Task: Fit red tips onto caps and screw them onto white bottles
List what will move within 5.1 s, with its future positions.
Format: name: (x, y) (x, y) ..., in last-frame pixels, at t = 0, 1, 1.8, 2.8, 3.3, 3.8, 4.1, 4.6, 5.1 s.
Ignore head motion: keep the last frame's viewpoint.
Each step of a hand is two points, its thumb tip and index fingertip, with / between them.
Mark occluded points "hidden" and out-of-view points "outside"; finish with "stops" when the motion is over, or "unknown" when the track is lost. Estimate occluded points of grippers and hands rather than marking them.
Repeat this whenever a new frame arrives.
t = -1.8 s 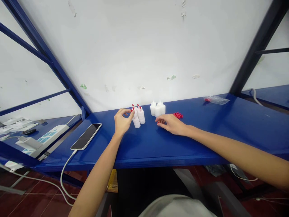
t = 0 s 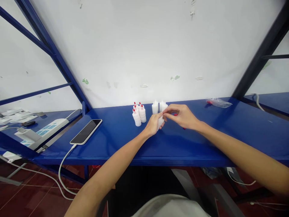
white nozzle cap: (162, 119) (149, 122) hidden hidden (146, 123) stops
white nozzle cap: (160, 123) (139, 134) (144, 130) (141, 133) (139, 135) (143, 135) (146, 135) (142, 136) (138, 138)
small red tip: hidden (150, 118) hidden hidden (145, 117) stops
small red tip: (184, 128) (184, 128) (184, 128) (184, 128) (184, 128) (184, 128) (180, 128) (143, 132) (139, 132)
left hand: (162, 113)/(166, 121) (139, 128)/(141, 135) (153, 131)/(152, 132) (148, 127)/(145, 134) (145, 133)/(148, 134) (135, 129)/(139, 139) (143, 131)/(148, 138) (143, 131)/(143, 144) (140, 131)/(142, 139)
right hand: (165, 115)/(163, 116) (150, 122)/(149, 121) (153, 132)/(148, 130) (146, 133)/(141, 126) (148, 117)/(146, 118) (176, 121)/(182, 124) (180, 128)/(179, 131) (142, 137)/(141, 137) (141, 136)/(140, 135)

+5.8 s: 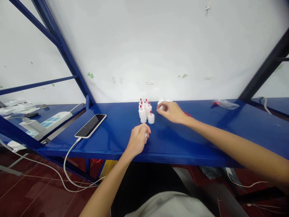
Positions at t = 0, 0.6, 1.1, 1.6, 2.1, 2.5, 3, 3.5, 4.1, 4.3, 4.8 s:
white nozzle cap: (146, 134) hidden hidden (148, 137) (150, 126) (152, 118) (153, 108) (151, 113) (151, 113) stops
white nozzle cap: hidden hidden hidden hidden hidden hidden (143, 133) (145, 129) (147, 131) (146, 132) (146, 125)
small red tip: hidden hidden hidden hidden hidden hidden (156, 103) (152, 107) (151, 108) (151, 110) hidden
left hand: (146, 127)/(150, 134) (149, 127)/(151, 134) (150, 128)/(151, 135) (150, 127)/(152, 138) (151, 131)/(152, 137) (149, 136)/(150, 135) (141, 125)/(144, 123) (152, 126)/(153, 128) (147, 123)/(152, 131) (146, 123)/(150, 136) (149, 126)/(148, 139)
right hand: (159, 111)/(159, 111) (188, 118)/(184, 114) (190, 117)/(187, 117) (185, 120)/(184, 122) (153, 136)/(150, 136) (150, 139)/(147, 140) (158, 107)/(156, 107) (156, 108)/(155, 111) (156, 108)/(156, 110) (157, 109)/(155, 111) (151, 130)/(146, 126)

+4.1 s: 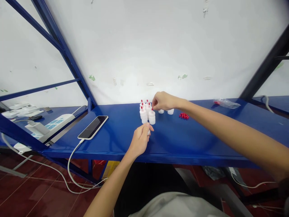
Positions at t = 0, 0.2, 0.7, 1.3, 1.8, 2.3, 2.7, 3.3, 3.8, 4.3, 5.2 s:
white nozzle cap: (149, 132) (148, 133) (147, 126) (146, 117) (151, 112) stops
white nozzle cap: hidden hidden hidden hidden (161, 109) (161, 109) (170, 103) (174, 109) (155, 126) (150, 126) (150, 126)
white nozzle cap: hidden hidden hidden hidden hidden (172, 108) (172, 110) (173, 113) (155, 131) (151, 132) (151, 132)
white nozzle cap: hidden hidden hidden hidden hidden (172, 112) (168, 117) (162, 126) (156, 135) (151, 136) (151, 136)
left hand: (148, 123)/(153, 132) (147, 123)/(151, 136) (150, 126)/(149, 140) (143, 120)/(145, 119) (147, 123)/(151, 125) (175, 115)/(169, 107) (176, 102)/(168, 101) (176, 111)/(173, 109) (158, 128)/(155, 129) (152, 127)/(152, 128) (153, 128)/(153, 127)
right hand: (157, 109)/(156, 111) (158, 110)/(156, 111) (152, 131)/(147, 127) (152, 115)/(150, 113) (154, 106)/(150, 106) (191, 110)/(186, 110) (191, 115)/(184, 111) (189, 114)/(181, 110) (186, 113)/(180, 112) (184, 112)/(178, 110) (184, 112)/(182, 112)

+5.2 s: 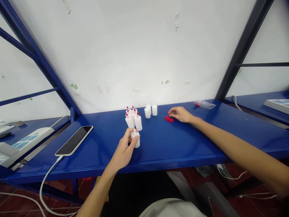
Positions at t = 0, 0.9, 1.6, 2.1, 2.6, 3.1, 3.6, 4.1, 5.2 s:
white nozzle cap: (135, 134) (130, 143) (132, 146) (130, 146) (129, 146) (136, 129) (133, 135) hidden (134, 134)
white nozzle cap: (136, 140) hidden hidden hidden hidden (124, 142) hidden hidden (125, 140)
small red tip: (170, 113) (135, 136) (138, 141) (135, 143) (138, 132) (139, 125) (134, 128) hidden (134, 127)
left hand: (138, 136)/(139, 135) (136, 137)/(135, 150) (138, 141)/(136, 152) (136, 141)/(134, 153) (136, 143)/(134, 153) (124, 135)/(130, 138) (127, 135)/(130, 148) (129, 140)/(127, 151) (123, 133)/(127, 141)
right hand: (169, 115)/(169, 116) (138, 139)/(136, 143) (141, 144)/(140, 148) (138, 146)/(135, 148) (137, 147)/(134, 149) (140, 129)/(138, 130) (135, 132)/(131, 128) (129, 144)/(127, 137) (135, 127)/(131, 130)

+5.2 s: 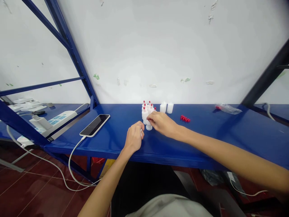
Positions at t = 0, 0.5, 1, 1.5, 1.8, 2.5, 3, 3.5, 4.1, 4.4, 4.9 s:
white nozzle cap: (141, 131) hidden hidden hidden hidden (142, 136) (143, 134) (144, 133) (144, 135) (147, 126) (150, 114)
small red tip: hidden hidden hidden hidden hidden hidden hidden (188, 120) (148, 130) (149, 121) (151, 110)
left hand: (140, 124)/(143, 131) (142, 125)/(144, 129) (145, 131)/(145, 135) (144, 131)/(144, 127) (139, 126)/(143, 127) (141, 132)/(143, 139) (141, 128)/(143, 134) (145, 123)/(146, 134) (148, 129)/(148, 133) (146, 134)/(147, 132) (141, 124)/(143, 136)
right hand: (151, 120)/(146, 122) (149, 123)/(144, 124) (146, 135)/(137, 129) (145, 135)/(142, 136) (151, 117)/(149, 117) (181, 107)/(186, 112) (185, 122)/(188, 119) (187, 122)/(189, 123) (147, 134)/(146, 136) (145, 136)/(144, 137) (154, 111)/(152, 115)

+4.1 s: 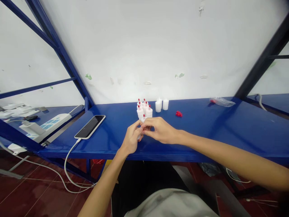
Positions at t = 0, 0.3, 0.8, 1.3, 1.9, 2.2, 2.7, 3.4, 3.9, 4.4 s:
white nozzle cap: (140, 134) (141, 125) (144, 112) (144, 115) (143, 118) stops
white nozzle cap: hidden hidden hidden (137, 133) (137, 130) (137, 128) (144, 115) (140, 113) stops
small red tip: (142, 128) (144, 120) (146, 108) (145, 110) (144, 113) hidden hidden hidden hidden hidden
small red tip: hidden hidden hidden hidden hidden (139, 124) (143, 109) (139, 109) stops
left hand: (143, 127)/(143, 132) (141, 132)/(142, 131) (136, 123)/(139, 134) (136, 124)/(140, 125) (138, 132)/(136, 127) (135, 126)/(133, 120) (148, 131)/(151, 133) (149, 130)/(152, 127) (171, 111)/(168, 101) (162, 103)/(161, 99)
right hand: (141, 132)/(141, 134) (140, 135)/(139, 136) (148, 109)/(147, 113) (145, 119)/(141, 118) (139, 137)/(132, 134) (139, 125)/(135, 123) (144, 109)/(142, 111) (186, 108)/(183, 104) (182, 111)/(181, 111) (187, 106)/(189, 109)

